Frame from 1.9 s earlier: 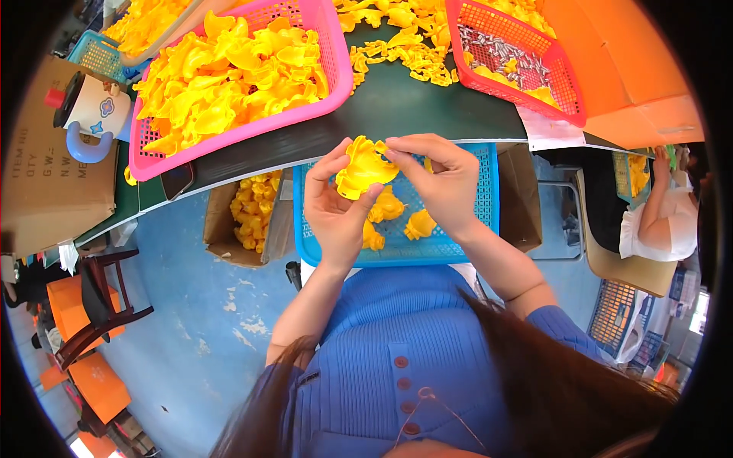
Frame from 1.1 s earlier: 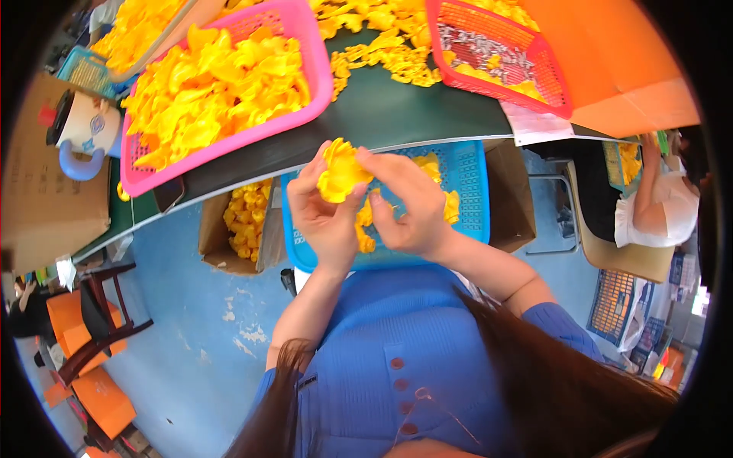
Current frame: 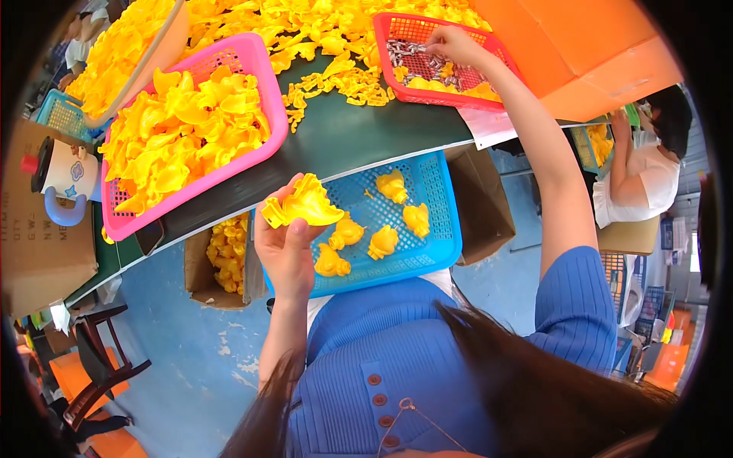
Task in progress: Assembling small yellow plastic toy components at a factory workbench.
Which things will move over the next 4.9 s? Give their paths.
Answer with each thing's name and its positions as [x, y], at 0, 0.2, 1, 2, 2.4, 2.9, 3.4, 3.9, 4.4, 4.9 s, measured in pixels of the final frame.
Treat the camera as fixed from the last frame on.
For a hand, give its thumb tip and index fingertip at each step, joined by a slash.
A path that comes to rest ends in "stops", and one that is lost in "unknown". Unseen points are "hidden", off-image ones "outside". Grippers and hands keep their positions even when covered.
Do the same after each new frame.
yellow toy shell half: [304, 203] [303, 202] [319, 202] [318, 207] [312, 203] [310, 205] [321, 202] [340, 194] [334, 202] [325, 196]
small silver metal pin: hidden [437, 47] [348, 155] [345, 181] [336, 181] [338, 187] [350, 187] [372, 179] [367, 187] hidden
curved yellow plastic insert: hidden hidden hidden hidden hidden [483, 93] [486, 63] [404, 97] [332, 146] [318, 176]
left hand: [302, 218]/[287, 188] [301, 216]/[288, 187] [307, 214]/[305, 174] [299, 217]/[303, 179] [293, 212]/[303, 183] [293, 214]/[300, 186] [305, 210]/[311, 182] [323, 199]/[329, 169] [308, 203]/[323, 176] [305, 200]/[317, 178]
right hand: [431, 52]/[431, 49] [437, 49]/[437, 47] [371, 152]/[357, 145] [359, 188]/[348, 185] [363, 179]/[353, 171] [490, 88]/[484, 83] [482, 54]/[482, 50] [407, 88]/[400, 82] [337, 142]/[325, 124] [329, 164]/[325, 155]

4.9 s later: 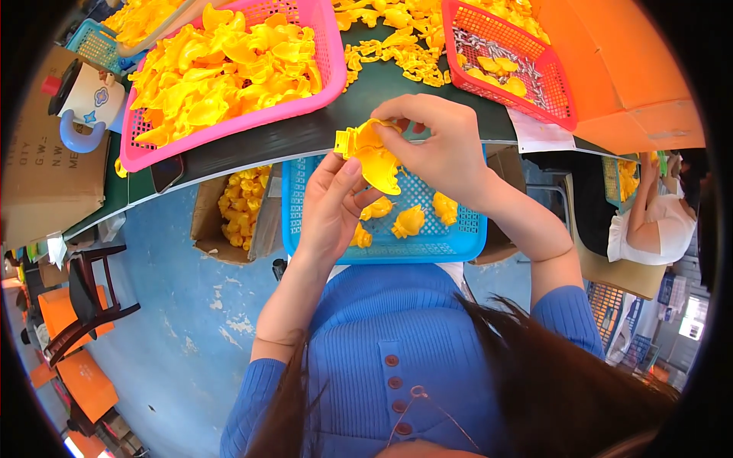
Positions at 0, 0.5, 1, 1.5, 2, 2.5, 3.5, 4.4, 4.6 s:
yellow toy shell half: [371, 160] [367, 158] [371, 161] [370, 166] [368, 143] [339, 153] [338, 163] [345, 159] [348, 157]
small silver metal pin: hidden hidden hidden hidden hidden [367, 174] [352, 193] [322, 173] [325, 169]
curved yellow plastic insert: [370, 137] [368, 147] [376, 155] [377, 167] [372, 146] [343, 154] [337, 161] [345, 154] [347, 151]
yellow toy shell half: hidden hidden hidden hidden hidden hidden [408, 76] [402, 109] [396, 109]
left hand: [351, 159]/[364, 141] [354, 160]/[363, 143] [363, 163]/[367, 146] [364, 171]/[366, 149] [391, 170]/[340, 117] [360, 175]/[318, 125] [336, 175]/[333, 133] [309, 154]/[343, 133] [312, 151]/[345, 131]
right hand: [383, 128]/[381, 118] [388, 133]/[392, 129] [389, 139]/[399, 139] [385, 147]/[394, 147] [394, 130]/[407, 127] [322, 81]/[340, 81] [400, 64]/[392, 43] [417, 118]/[408, 73] [405, 128]/[401, 89]

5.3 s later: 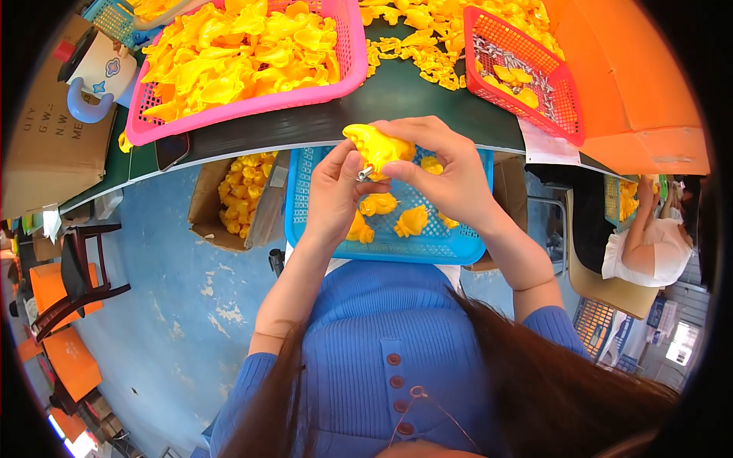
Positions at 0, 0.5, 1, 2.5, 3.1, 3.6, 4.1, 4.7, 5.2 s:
yellow toy shell half: [371, 153] [372, 158] [380, 149] [386, 175] [380, 180] [392, 175] [386, 173] [395, 224] [395, 224]
small silver metal pin: [363, 174] [364, 179] [380, 159] [350, 172] [356, 170] [361, 169] [349, 166] hidden hidden
yellow toy shell half: [389, 145] [389, 150] [395, 146] [394, 162] [389, 175] [397, 165] [390, 161] [395, 221] [395, 221]
left hand: [352, 151]/[371, 138] [355, 153]/[372, 131] [360, 149]/[374, 130] [390, 203]/[377, 142] [383, 175]/[377, 141] [399, 189]/[394, 141] [383, 185]/[376, 145] [398, 200]/[390, 165] unknown
right hand: [392, 171]/[383, 129] [390, 179]/[380, 137] [385, 173]/[391, 122] [414, 202]/[415, 149] [390, 199]/[396, 157] [402, 198]/[416, 145] [407, 196]/[408, 150] [401, 27]/[404, 22] [389, 13]/[389, 4]

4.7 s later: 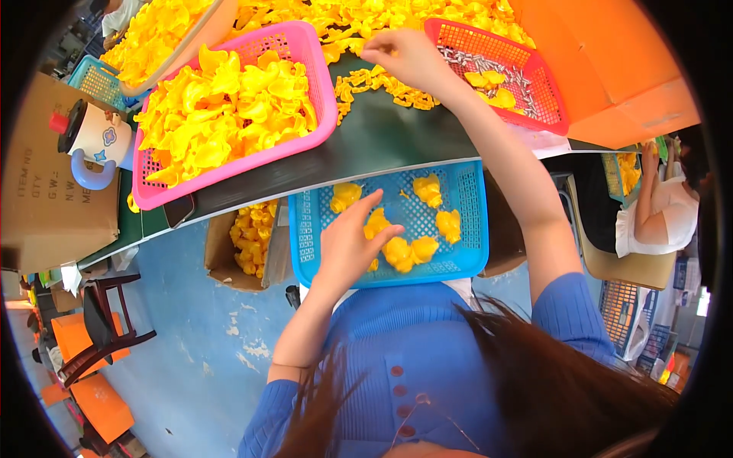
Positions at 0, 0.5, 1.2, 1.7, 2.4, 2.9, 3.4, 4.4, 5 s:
yellow toy shell half: hidden hidden [337, 39] [351, 189] [355, 187] [378, 196] [363, 198] [354, 197] [348, 197]
tiny yellow plastic piece: hidden hidden hidden hidden [410, 160] [376, 175] [398, 157] [365, 177] hidden
right hand: [365, 59]/[367, 52] [355, 43]/[353, 34] [365, 51]/[359, 49] [398, 116]/[401, 106] [420, 170]/[411, 158] [388, 185]/[379, 172] [410, 166]/[404, 153] [395, 193]/[370, 183] [404, 184]/[381, 168]

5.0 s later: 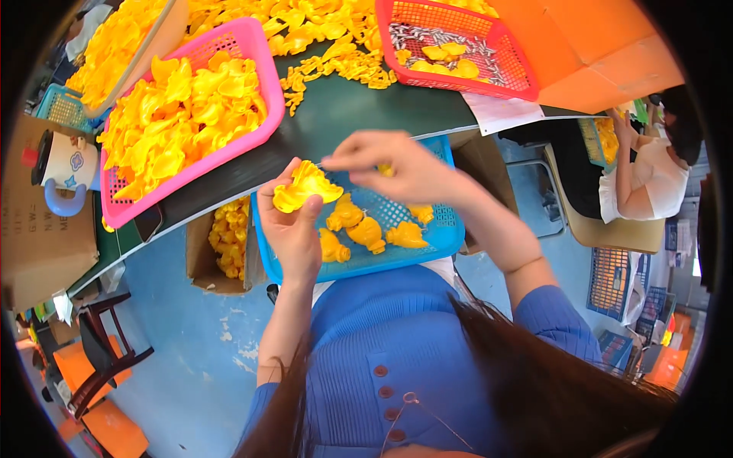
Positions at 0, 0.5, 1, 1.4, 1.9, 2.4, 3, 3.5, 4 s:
yellow toy shell half: [306, 188] [303, 190] [317, 187] [322, 187] [320, 188] [318, 186] [309, 181] [310, 182] [331, 175]
small silver metal pin: hidden hidden [342, 142] [337, 155] [339, 162] [346, 167] [346, 177] [347, 184] [363, 197]
curved yellow plastic insert: hidden hidden hidden hidden hidden [466, 69] [466, 69] [465, 70] [391, 91]
left hand: [315, 196]/[286, 183] [304, 200]/[286, 173] [337, 202]/[297, 175] [342, 205]/[305, 170] [322, 199]/[310, 169] [324, 204]/[311, 160] [312, 209]/[307, 160] [307, 212]/[309, 160] [313, 206]/[327, 157]
right hand: [362, 167]/[336, 153] [427, 40]/[424, 37] [361, 135]/[349, 130] [352, 156]/[343, 148] [353, 162]/[346, 156] [358, 176]/[358, 169] [386, 144]/[386, 133] [469, 66]/[476, 66] [407, 80]/[404, 69]

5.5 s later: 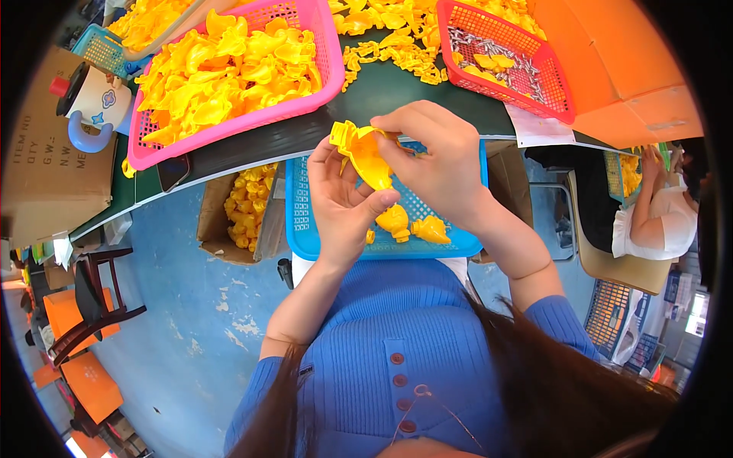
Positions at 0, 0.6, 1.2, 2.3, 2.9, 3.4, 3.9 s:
yellow toy shell half: [362, 153] [364, 150] [364, 148] [369, 140] [353, 137] [286, 148] [302, 159]
small silver metal pin: hidden hidden hidden hidden [376, 160] [311, 174] [297, 188]
curved yellow plastic insert: [369, 149] [368, 147] [369, 147] [376, 141] [352, 140] [271, 150] [284, 156]
yellow toy shell half: hidden hidden hidden hidden hidden [259, 40] [270, 8]
left hand: [398, 196]/[338, 134] [398, 191]/[341, 132] [398, 186]/[346, 129] [394, 184]/[348, 127] [370, 160]/[338, 120] [291, 166]/[271, 128] [275, 163]/[306, 131]
right hand: [387, 136]/[382, 124] [387, 134]/[385, 124] [385, 133]/[395, 128] [384, 131]/[398, 130] [367, 138]/[378, 126] [253, 57]/[259, 49] outside

